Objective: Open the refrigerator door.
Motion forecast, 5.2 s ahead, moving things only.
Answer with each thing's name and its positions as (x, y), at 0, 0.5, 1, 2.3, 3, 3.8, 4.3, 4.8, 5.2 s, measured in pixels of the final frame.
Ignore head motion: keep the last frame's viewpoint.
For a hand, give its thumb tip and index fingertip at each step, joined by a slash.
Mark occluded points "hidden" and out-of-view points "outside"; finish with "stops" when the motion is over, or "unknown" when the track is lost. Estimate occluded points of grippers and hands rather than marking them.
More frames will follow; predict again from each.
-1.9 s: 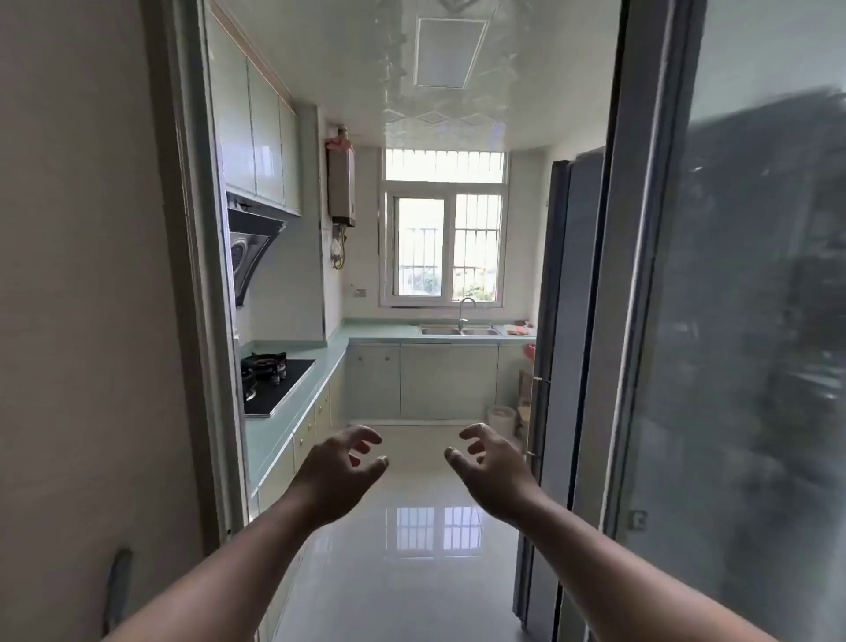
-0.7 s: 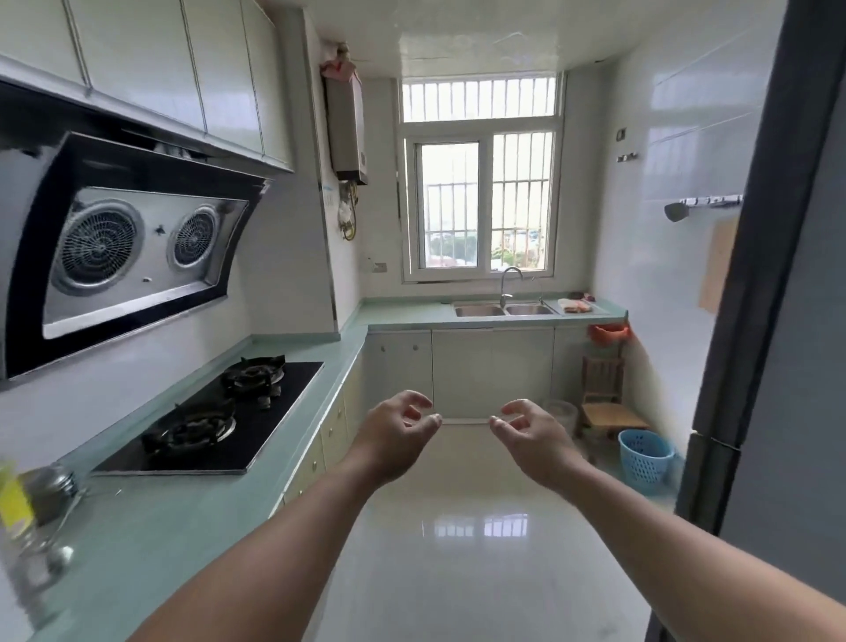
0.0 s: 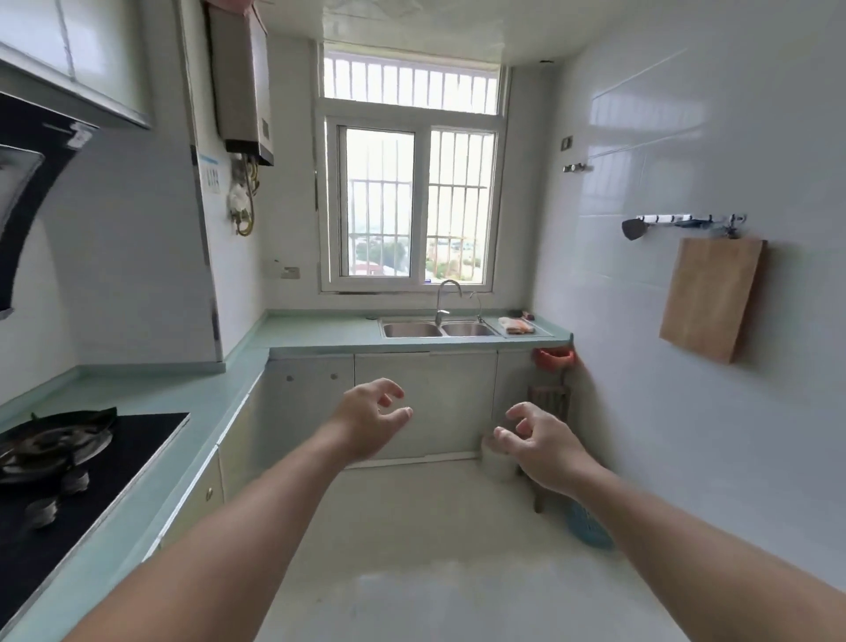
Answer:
left hand: (410, 407)/(405, 397) (455, 347)/(453, 342) (521, 310)/(520, 303) (776, 343)/(792, 343) outside outside outside outside outside
right hand: (495, 424)/(504, 414) (497, 354)/(503, 351) (553, 313)/(561, 305) (769, 367)/(797, 375) (829, 379)/outside outside outside outside (832, 350)/outside

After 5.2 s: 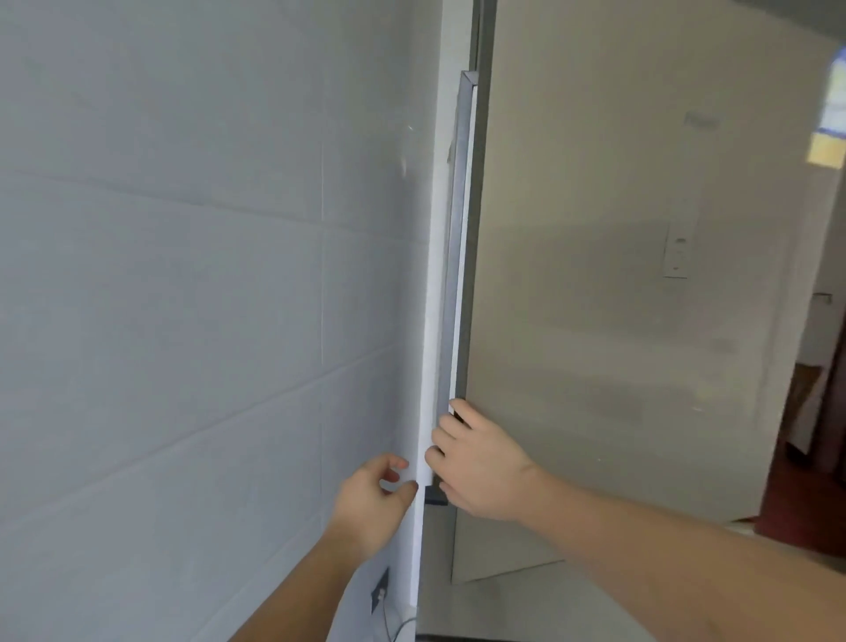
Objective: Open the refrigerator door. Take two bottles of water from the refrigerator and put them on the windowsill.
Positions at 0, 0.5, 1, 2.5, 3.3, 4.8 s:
upper refrigerator door: (634, 278) (726, 305) outside outside outside outside
left hand: (411, 477)/(408, 463) outside/(594, 625) outside outside (737, 453)/(717, 405) (571, 315)/(570, 312)
right hand: (440, 476)/(444, 445) outside unknown

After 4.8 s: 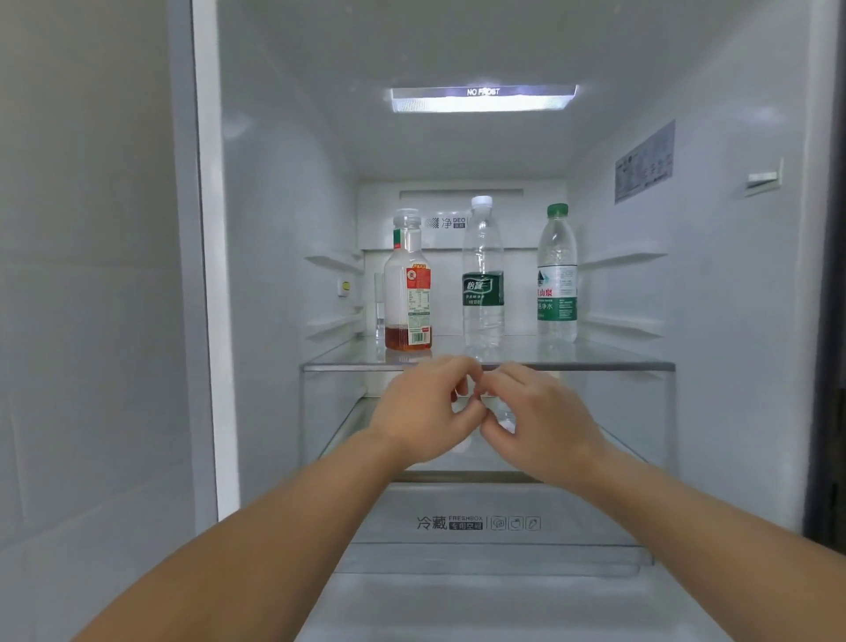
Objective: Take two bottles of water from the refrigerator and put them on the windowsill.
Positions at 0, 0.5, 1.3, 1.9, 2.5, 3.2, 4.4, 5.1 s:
blue-label water bottle: hidden (433, 401) (444, 404) (477, 424) (362, 633) hidden hidden hidden
dark-green-label water bottle with white cap: (502, 413) (511, 412) (516, 416) (542, 439) (549, 637) hidden hidden hidden
left hand: (482, 397)/(485, 388) (473, 448)/(472, 421) (447, 450)/(452, 433) (484, 435)/(485, 413) (419, 568)/(398, 521) unknown
right hand: (489, 411)/(479, 393) (492, 447)/(489, 416) (496, 442)/(503, 430) (562, 472)/(553, 459) (523, 582)/(550, 577) unknown

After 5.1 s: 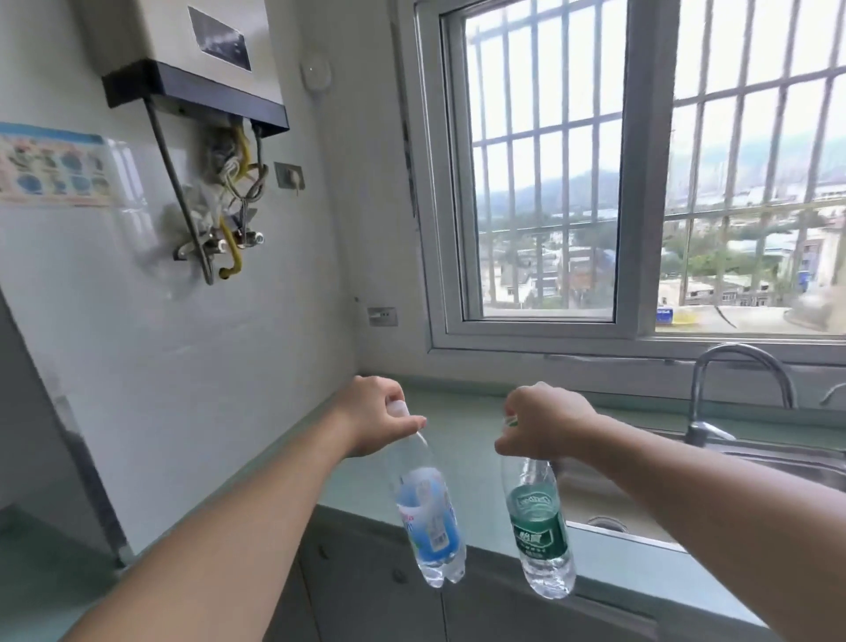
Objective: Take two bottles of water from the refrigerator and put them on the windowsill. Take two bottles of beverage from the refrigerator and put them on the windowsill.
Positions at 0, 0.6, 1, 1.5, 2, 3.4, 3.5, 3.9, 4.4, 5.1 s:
blue-label water bottle: (426, 503) (345, 415) (398, 385) (415, 382) (430, 354) (449, 355) (449, 354) (449, 353) (441, 346) (441, 346)
dark-green-label water bottle with white cap: (535, 514) (387, 411) (424, 373) (438, 375) (442, 370) (455, 345) (454, 344) (455, 341) stops
left hand: (424, 418)/(398, 421) (382, 395)/(371, 396) (424, 386)/(417, 384) (440, 394)/(431, 377) (451, 366)/(442, 355) (466, 357)/(457, 346) (466, 358)/(457, 346) (467, 357)/(458, 345) (458, 347)/(453, 338) (470, 305)/(475, 298)
right hand: (501, 442)/(515, 433) (431, 419)/(445, 414) (454, 389)/(463, 388) (465, 406)/(473, 393) (466, 401)/(471, 390) (479, 363)/(480, 354) (477, 363)/(479, 353) (478, 364)/(481, 352) (473, 350)/(482, 338) (492, 302)/(508, 300)

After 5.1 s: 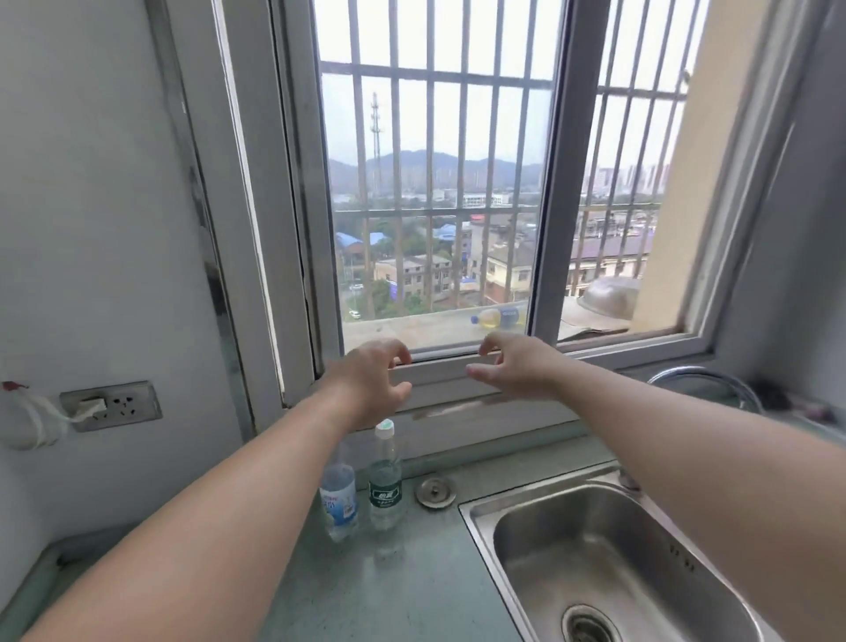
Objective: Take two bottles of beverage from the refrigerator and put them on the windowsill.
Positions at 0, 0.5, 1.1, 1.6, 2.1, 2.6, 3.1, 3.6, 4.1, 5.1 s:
left hand: (411, 379)/(411, 359) (619, 429)/(618, 383) unknown
right hand: (463, 367)/(477, 354) (715, 414)/(735, 414) unknown

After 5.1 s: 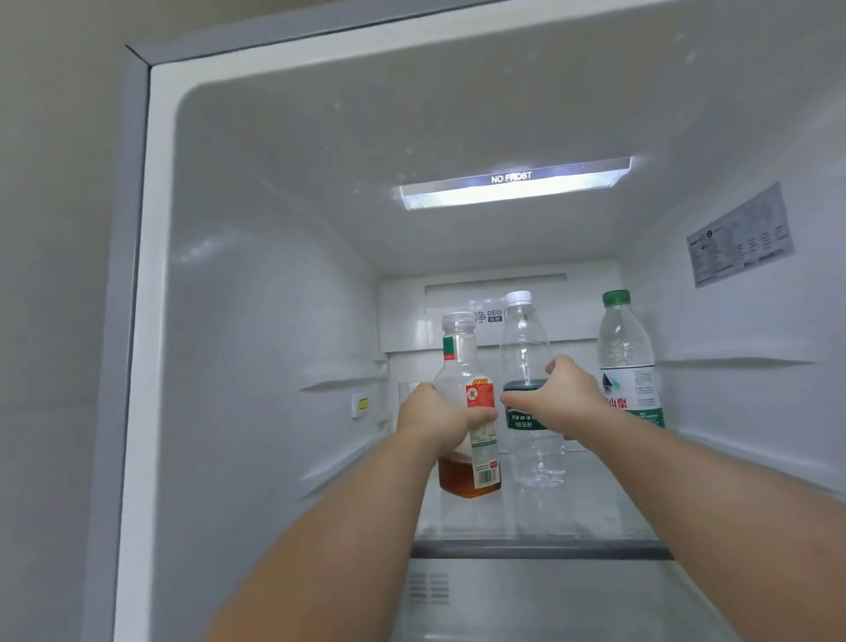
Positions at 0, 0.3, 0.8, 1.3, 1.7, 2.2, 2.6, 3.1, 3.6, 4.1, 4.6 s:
red-label amber drink bottle: (467, 410) (468, 410) (461, 379) (446, 423) outside hidden hidden hidden hidden hidden hidden
dark-green-label water bottle with white cap: (529, 390) (530, 392) (551, 385) (622, 421) outside hidden hidden hidden hidden hidden hidden
left hand: (499, 411)/(460, 401) (498, 412)/(467, 405) (498, 386)/(448, 366) (490, 437)/(435, 395) outside/(553, 562) unknown
right hand: (502, 392)/(545, 371) (500, 394)/(543, 369) (515, 398)/(563, 361) (548, 419)/(665, 373) outside unknown

